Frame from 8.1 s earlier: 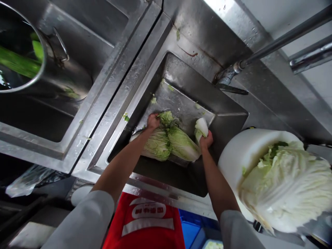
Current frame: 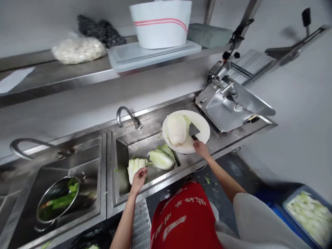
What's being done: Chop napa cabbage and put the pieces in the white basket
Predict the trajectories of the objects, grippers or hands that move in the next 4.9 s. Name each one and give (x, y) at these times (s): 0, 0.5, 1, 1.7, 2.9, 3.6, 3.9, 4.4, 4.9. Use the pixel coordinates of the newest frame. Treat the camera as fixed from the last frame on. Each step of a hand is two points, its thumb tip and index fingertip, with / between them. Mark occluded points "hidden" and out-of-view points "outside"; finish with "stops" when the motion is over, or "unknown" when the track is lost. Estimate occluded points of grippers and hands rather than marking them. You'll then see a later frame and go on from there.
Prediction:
large napa cabbage: (177, 129) (172, 130) (175, 131) (175, 135) (172, 136) (172, 136) (173, 133) stops
black-handled cleaver: (193, 131) (191, 123) (191, 123) (198, 118) (185, 120) (185, 121) (200, 116) (214, 125) (197, 123)
cabbage root end: hidden hidden hidden hidden hidden (190, 119) (190, 119) (200, 132) (153, 200)
right hand: (192, 146)/(191, 143) (177, 129)/(178, 123) unknown

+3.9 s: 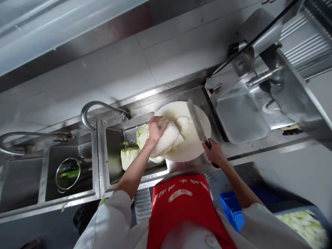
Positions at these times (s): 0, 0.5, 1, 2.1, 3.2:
black-handled cleaver: (197, 122) (216, 135) (195, 125) hidden (182, 129)
cabbage root end: (184, 124) (195, 140) (130, 204) hidden hidden
long outer cabbage leaf: hidden (170, 153) (170, 153) (83, 226) hidden
left hand: (169, 120)/(166, 117) (202, 153)/(202, 139) (124, 206)/(130, 202) outside (149, 179)/(154, 172)
right hand: (202, 143)/(206, 147) (217, 155)/(218, 158) (201, 143)/(204, 138) (105, 220)/(118, 205) (171, 124)/(171, 124)

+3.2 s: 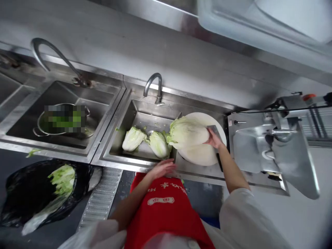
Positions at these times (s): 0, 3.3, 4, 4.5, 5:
large napa cabbage: (189, 133) (151, 122) stops
black-handled cleaver: (215, 136) (215, 136) (218, 138) (216, 146) (214, 145)
left hand: (173, 163)/(173, 159) (151, 121)/(147, 118) (143, 167)/(143, 165) (145, 177)/(145, 177) (141, 189)/(141, 187)
right hand: (207, 128)/(202, 129) (157, 127)/(156, 127) (219, 160)/(222, 158) (215, 161)/(214, 170) (213, 160)/(214, 170)

